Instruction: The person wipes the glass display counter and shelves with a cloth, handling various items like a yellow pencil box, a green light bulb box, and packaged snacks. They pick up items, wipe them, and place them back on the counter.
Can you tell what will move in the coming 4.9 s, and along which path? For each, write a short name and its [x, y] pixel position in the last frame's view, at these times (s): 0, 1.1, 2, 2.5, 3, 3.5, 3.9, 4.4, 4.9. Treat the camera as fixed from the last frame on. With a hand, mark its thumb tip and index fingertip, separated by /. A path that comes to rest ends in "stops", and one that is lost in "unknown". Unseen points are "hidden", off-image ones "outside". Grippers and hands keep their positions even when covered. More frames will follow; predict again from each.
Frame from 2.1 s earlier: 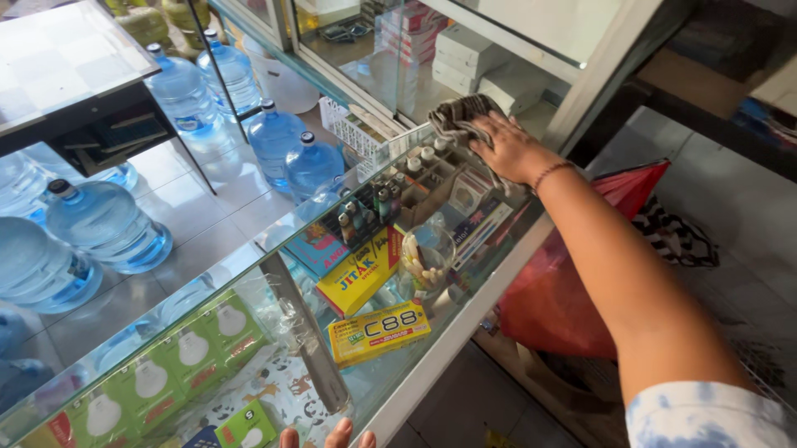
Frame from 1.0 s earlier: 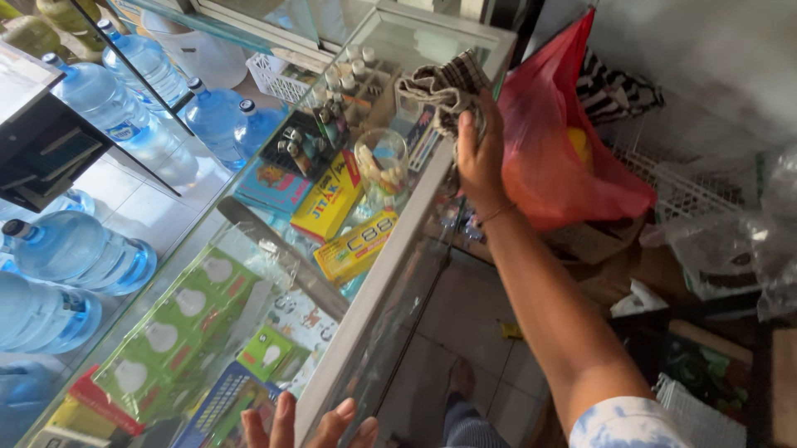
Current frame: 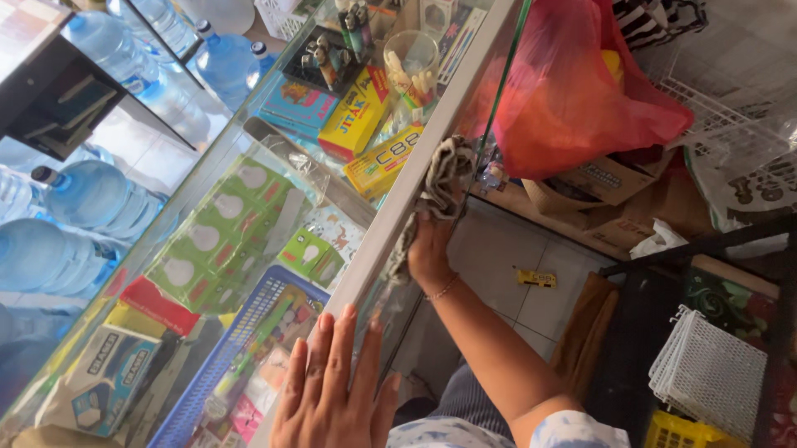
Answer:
brown checkered cloth: [438, 189] [504, 44] [526, 32] outside outside outside [466, 23] [445, 58] [409, 116]
left hand: [390, 379]/[369, 326] [440, 243]/[407, 195] [421, 208]/[394, 177] [431, 211]/[402, 180] [434, 199]/[403, 166] [440, 182]/[408, 152] [439, 176]/[411, 148] [437, 199]/[431, 158] [433, 287]/[428, 260]
right hand: [417, 217]/[408, 203] [488, 68]/[476, 61] [522, 35]/[496, 42] outside outside outside [500, 35]/[489, 7] [470, 80]/[459, 46] [440, 132]/[428, 94]

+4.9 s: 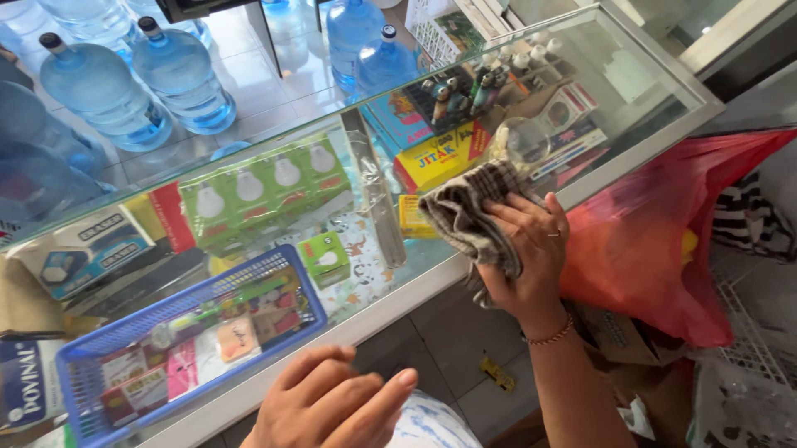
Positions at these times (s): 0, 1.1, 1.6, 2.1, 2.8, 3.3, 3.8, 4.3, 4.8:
brown checkered cloth: [476, 214] [286, 281] [335, 274] [266, 139] [276, 141] [127, 236] [3, 313] [21, 387] [34, 434]
left hand: [391, 398]/[403, 377] outside/[266, 437] outside/[268, 441] outside/[282, 439] outside/[272, 423] outside outside outside outside
right hand: [493, 246]/[506, 207] [298, 343]/[299, 288] [315, 312]/[317, 261] [261, 184]/[269, 124] [272, 195]/[275, 136] [153, 301]/[133, 220] [67, 382]/outside outside/[30, 403] outside/[44, 441]

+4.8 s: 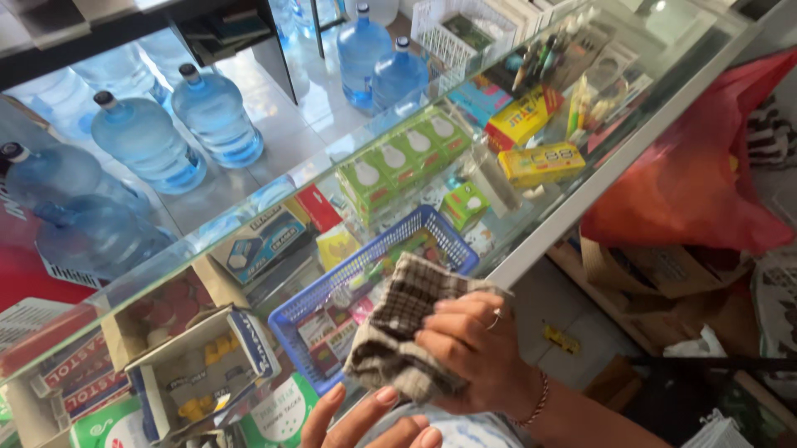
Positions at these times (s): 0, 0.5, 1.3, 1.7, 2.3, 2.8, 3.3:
brown checkered cloth: [411, 330] [395, 335] [369, 246] [352, 205] [414, 237] [338, 221] [340, 210]
left hand: [431, 437]/[432, 428] [417, 423]/[420, 414] [428, 408]/[430, 400] [424, 412]/[428, 381] [432, 420]/[434, 389] [434, 418]/[435, 388] [436, 414]/[439, 379]
right hand: [426, 384]/[424, 331] [412, 386]/[412, 338] [372, 306]/[389, 262] [347, 242]/[362, 219] [419, 276]/[390, 228] [328, 283]/[292, 232] [327, 268]/[300, 208]

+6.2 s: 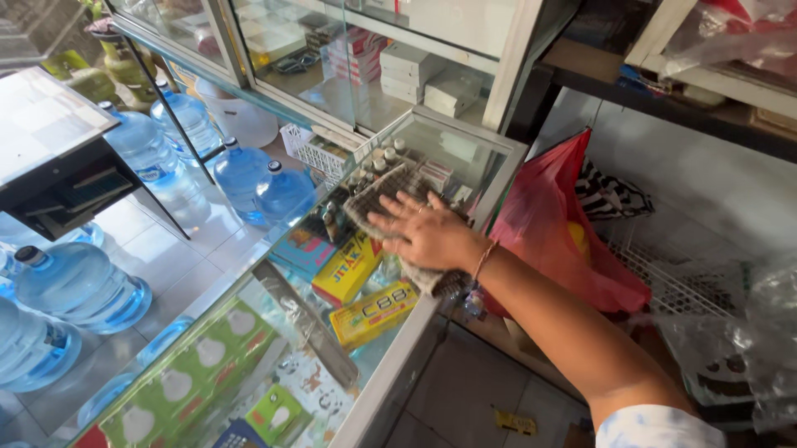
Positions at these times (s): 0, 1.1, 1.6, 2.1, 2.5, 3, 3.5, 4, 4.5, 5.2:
brown checkered cloth: [401, 218] [476, 150] [438, 224] [279, 406] outside [282, 443] [318, 416] [372, 351] [430, 317] [424, 297]
right hand: [388, 253]/[371, 223] [455, 159]/[458, 135] [415, 230]/[418, 206] outside/[260, 424] outside outside outside/[300, 443] [363, 404]/[364, 394] [417, 362]/[410, 341] [423, 326]/[419, 308]

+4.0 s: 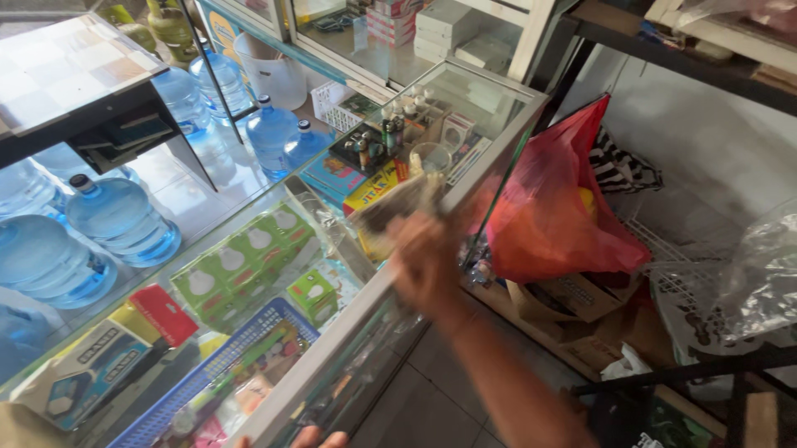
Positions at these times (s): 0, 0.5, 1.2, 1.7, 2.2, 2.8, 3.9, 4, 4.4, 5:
brown checkered cloth: [401, 214] [448, 194] [443, 192] [447, 176] [406, 171] [297, 206] [214, 416] [240, 360] [152, 352] outside
left hand: outside/[366, 423] [311, 422]/[326, 409] [336, 377]/[308, 321] [341, 368]/[305, 316] [352, 351]/[308, 309] [347, 341]/[303, 301] outside outside outside outside
right hand: [393, 255]/[394, 246] [436, 229]/[431, 213] [441, 217]/[438, 201] [439, 193]/[434, 170] [398, 180]/[383, 155] [273, 245]/[249, 209] outside [209, 423]/[181, 378] [82, 428]/[78, 348] outside

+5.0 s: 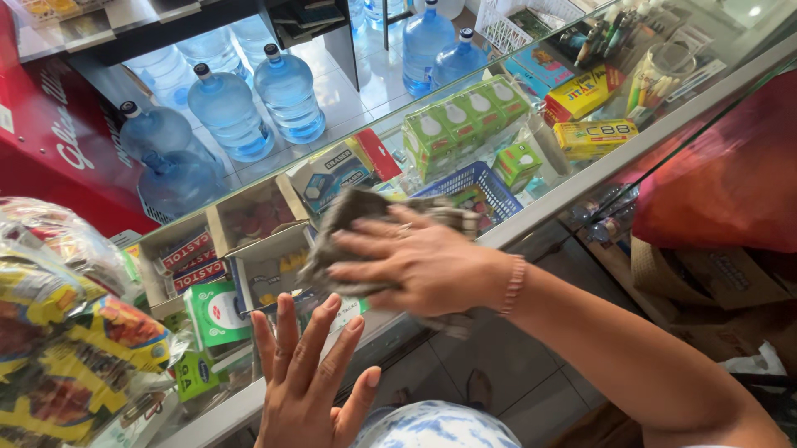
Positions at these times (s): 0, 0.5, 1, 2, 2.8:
brown checkered cloth: [380, 243] [394, 261] [418, 204] [292, 231] [257, 239]
left hand: [373, 371]/[355, 321] [320, 387]/[296, 344] [281, 435]/[258, 392] [266, 435]/[221, 402] [307, 435]/[284, 396]
right hand: [371, 303]/[335, 271] [374, 305]/[365, 280] [388, 230]/[381, 194] [255, 261]/[243, 214] [222, 283]/[205, 233]

